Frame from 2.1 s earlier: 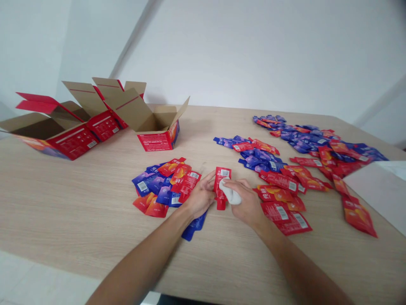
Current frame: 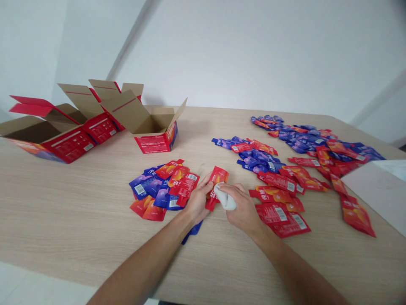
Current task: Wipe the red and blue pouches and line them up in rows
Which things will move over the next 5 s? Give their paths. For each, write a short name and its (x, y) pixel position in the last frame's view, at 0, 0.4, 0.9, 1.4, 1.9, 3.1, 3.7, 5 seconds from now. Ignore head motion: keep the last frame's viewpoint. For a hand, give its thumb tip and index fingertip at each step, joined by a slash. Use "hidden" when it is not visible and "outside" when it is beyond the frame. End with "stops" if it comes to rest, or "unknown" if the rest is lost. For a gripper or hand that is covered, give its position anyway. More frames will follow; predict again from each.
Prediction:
white wiping cloth: (225, 197) (222, 200) (226, 198) (224, 201) (224, 199) (243, 164) (254, 173) (233, 192)
red pouch: (216, 186) (221, 189) (209, 179) (197, 182) (177, 178) (182, 184) stops
pile of red and blue pouches: (162, 190) (162, 190) (162, 190) (159, 193) (145, 189) stops
bunch of mostly blue pouches: (232, 144) (232, 144) (232, 144) (232, 144) (232, 144) (230, 142) (232, 167) (236, 168)
left hand: (216, 183)/(216, 172) (217, 182)/(227, 179) (215, 191)/(218, 174) (210, 197)/(213, 185) (188, 189)/(188, 180) (244, 145)/(240, 140) (244, 161)/(234, 159) (224, 203)/(229, 173)
right hand: (231, 203)/(218, 188) (229, 206)/(215, 191) (232, 204)/(219, 193) (230, 206)/(219, 198) (231, 206)/(220, 196) (246, 164)/(242, 159) (256, 171)/(252, 167) (237, 198)/(225, 183)

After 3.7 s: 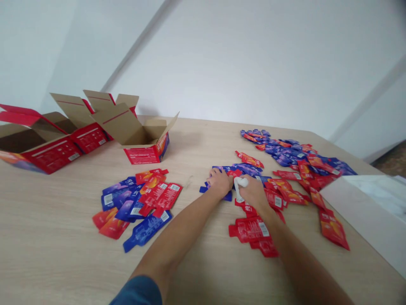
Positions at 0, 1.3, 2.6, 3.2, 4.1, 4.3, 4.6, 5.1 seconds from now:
white wiping cloth: (240, 186) (217, 207) (222, 210) (208, 221) (212, 216) (207, 226) (220, 208) (224, 204)
red pouch: hidden (208, 206) (201, 200) (199, 203) (202, 213) (203, 202) (196, 194) (172, 198)
left hand: (232, 175)/(223, 172) (207, 219)/(214, 188) (202, 196)/(202, 188) (197, 191)/(205, 187) (204, 196)/(211, 196) (204, 196)/(209, 190) (202, 201)/(204, 190) (211, 213)/(215, 203)
right hand: (241, 185)/(239, 181) (221, 213)/(210, 197) (222, 219)/(213, 201) (215, 231)/(198, 212) (218, 223)/(202, 207) (213, 228)/(195, 214) (222, 214)/(213, 200) (224, 207)/(218, 198)

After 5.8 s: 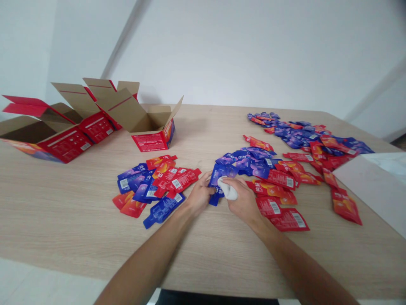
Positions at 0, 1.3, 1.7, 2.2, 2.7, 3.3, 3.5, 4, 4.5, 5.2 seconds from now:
white wiping cloth: (228, 190) (223, 198) (230, 192) (224, 194) (225, 193) (219, 201) (220, 201) (231, 189) (236, 185) (224, 192)
blue pouch: (219, 180) (216, 176) (216, 181) (215, 178) (219, 181) (221, 180) (213, 172) (199, 170) (202, 170) (202, 170)
left hand: (218, 192)/(219, 174) (213, 182)/(214, 169) (216, 182)/(213, 170) (208, 174)/(216, 172) (212, 177)/(217, 176) (213, 176)/(222, 178) (210, 173)/(213, 167) (212, 179)/(212, 170) (229, 193)/(228, 183) (219, 193)/(219, 168)
right hand: (231, 196)/(221, 183) (230, 206)/(215, 192) (231, 195)/(224, 181) (230, 199)/(218, 186) (232, 202)/(218, 186) (225, 205)/(211, 192) (226, 205)/(212, 194) (236, 193)/(229, 185) (237, 189)/(232, 179) (230, 198)/(218, 183)

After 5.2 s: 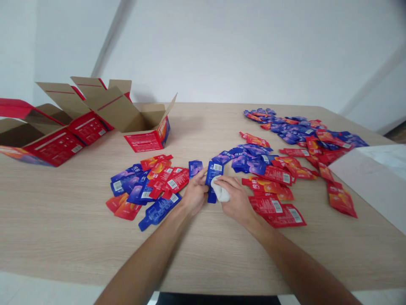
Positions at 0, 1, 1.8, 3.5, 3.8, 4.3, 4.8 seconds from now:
white wiping cloth: (220, 191) (218, 197) (220, 193) (218, 197) (220, 194) (221, 193) (233, 181)
red pouch: (178, 180) (178, 180) (178, 180) (178, 180) (178, 180) (167, 185) (168, 183)
blue pouch: (196, 170) (196, 170) (196, 170) (196, 170) (194, 168) (181, 166) (188, 168)
blue pouch: (214, 180) (214, 180) (213, 183) (200, 171) (208, 177) (188, 173) (194, 181)
left hand: (214, 192)/(215, 167) (212, 194)/(213, 168) (208, 175)/(214, 174) (208, 176)/(200, 159) (209, 182)/(210, 169) (191, 181)/(193, 172) (221, 160)/(221, 161)
right hand: (226, 196)/(214, 182) (224, 205)/(206, 193) (224, 201)/(210, 186) (224, 203)/(208, 191) (226, 200)/(211, 190) (227, 199)/(216, 191) (237, 185)/(230, 178)

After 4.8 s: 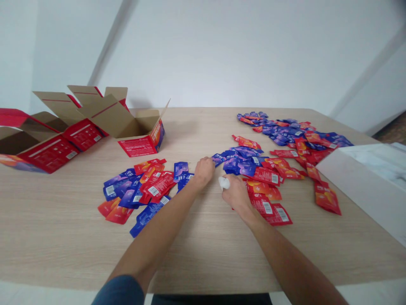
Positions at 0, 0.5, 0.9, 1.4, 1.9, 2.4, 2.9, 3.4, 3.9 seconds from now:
white wiping cloth: (224, 183) (225, 180) (217, 187) (217, 186) (223, 182) (211, 195) (220, 186) (213, 191) (208, 194)
blue pouch: (217, 159) (214, 167) (205, 178) (207, 183) (209, 188) (205, 178) (199, 178) (202, 183) (201, 184)
left hand: (213, 162)/(213, 164) (215, 173)/(215, 170) (204, 196)/(208, 167) (204, 203)/(210, 170) (206, 207)/(216, 174) (203, 192)/(203, 170) (203, 183)/(197, 170) (204, 181)/(203, 173) (198, 177)/(199, 169)
right hand: (227, 187)/(221, 180) (228, 186)/(222, 175) (220, 193)/(209, 179) (220, 196)/(206, 180) (225, 185)/(217, 171) (215, 201)/(201, 186) (217, 187)/(216, 175) (214, 195)/(207, 181) (216, 201)/(200, 188)

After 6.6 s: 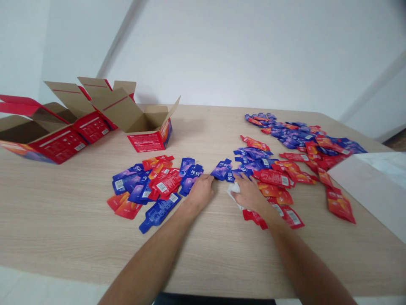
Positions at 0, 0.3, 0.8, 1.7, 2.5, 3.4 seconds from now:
white wiping cloth: (233, 191) (235, 197) (231, 191) (226, 188) (224, 191) (231, 188)
blue pouch: (221, 170) (218, 172) (215, 176) (187, 195) stops
blue pouch: (233, 175) (227, 187) (220, 182) (219, 179) (225, 180) (215, 176)
left hand: (208, 187)/(216, 182) (212, 178)/(209, 171) (215, 185)/(215, 180) (215, 200)/(220, 169) (219, 204)/(226, 172) (215, 181)/(215, 167)
right hand: (233, 191)/(232, 180) (235, 196)/(231, 191) (231, 186)/(232, 184) (232, 195)/(219, 179) (230, 197)/(216, 182) (227, 185)/(226, 177)

